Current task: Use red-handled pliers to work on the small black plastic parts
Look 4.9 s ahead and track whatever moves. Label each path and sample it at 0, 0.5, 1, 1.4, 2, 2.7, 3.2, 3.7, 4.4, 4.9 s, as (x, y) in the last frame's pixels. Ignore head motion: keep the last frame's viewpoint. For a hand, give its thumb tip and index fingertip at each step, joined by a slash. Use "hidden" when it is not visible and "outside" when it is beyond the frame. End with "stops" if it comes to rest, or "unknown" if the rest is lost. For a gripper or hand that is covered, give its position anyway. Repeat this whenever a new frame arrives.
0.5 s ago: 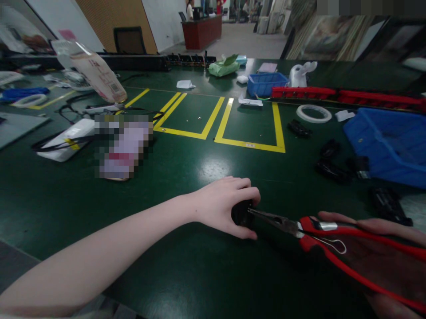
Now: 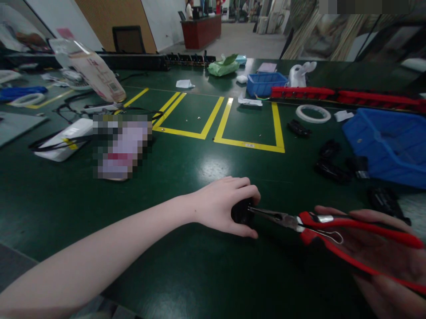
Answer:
red-handled needle-nose pliers: (329, 232) (321, 226) (322, 227) (326, 229) (326, 228) (326, 228) (328, 229) (330, 230) (332, 202) (307, 197)
small black plastic part: (242, 210) (244, 211) (243, 213) (243, 213) (243, 210) (244, 210) (245, 210) (245, 207) (243, 203) (242, 196)
left hand: (257, 241)/(255, 206) (259, 245)/(255, 208) (256, 247)/(257, 209) (258, 246)/(255, 210) (260, 241)/(262, 197) (256, 243)/(264, 191) (257, 234)/(263, 189) (261, 234)/(255, 188) (255, 229)/(254, 186) (253, 214)/(250, 178)
right hand: (356, 260)/(350, 215) (338, 238)/(333, 206) (345, 237)/(338, 206) (343, 241)/(346, 208) unknown

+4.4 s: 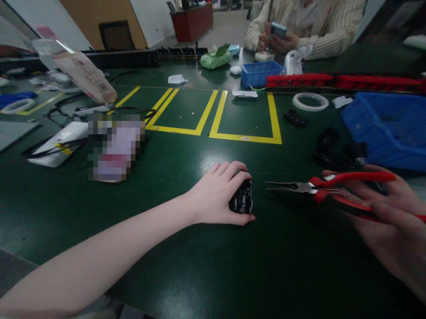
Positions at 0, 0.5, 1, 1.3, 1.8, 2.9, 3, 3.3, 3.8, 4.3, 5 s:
red-handled needle-nose pliers: (331, 191) (305, 187) (300, 178) (290, 176) (294, 186) (294, 189) stops
left hand: (254, 222)/(251, 180) (251, 207)/(247, 172) (252, 208)/(249, 169) (254, 208)/(246, 175) (257, 213)/(248, 176) (260, 216)/(250, 171) (260, 215)/(250, 171) (260, 215)/(251, 173) (260, 218)/(250, 188) (258, 217)/(251, 174) (259, 218)/(246, 185)
right hand: (353, 193)/(354, 168) (321, 204)/(323, 180) (292, 189)/(295, 166) (287, 181)/(284, 165) (281, 198)/(280, 175) (279, 201)/(281, 180) (278, 201)/(281, 181) (278, 202)/(283, 182) (279, 204)/(280, 185) (279, 202)/(281, 185) (281, 198)/(279, 187)

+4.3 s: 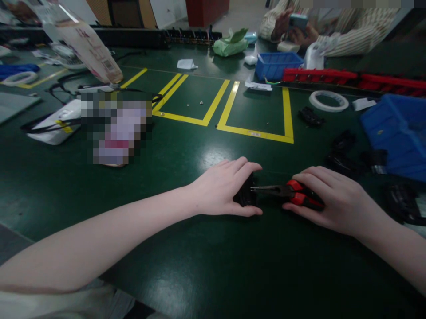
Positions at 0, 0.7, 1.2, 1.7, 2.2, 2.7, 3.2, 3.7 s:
left hand: (263, 217)/(259, 171) (263, 218)/(252, 182) (263, 217)/(255, 180) (263, 217)/(255, 179) (258, 217)/(261, 175) (263, 217)/(260, 175) (262, 216)/(262, 170) (263, 215)/(263, 167)

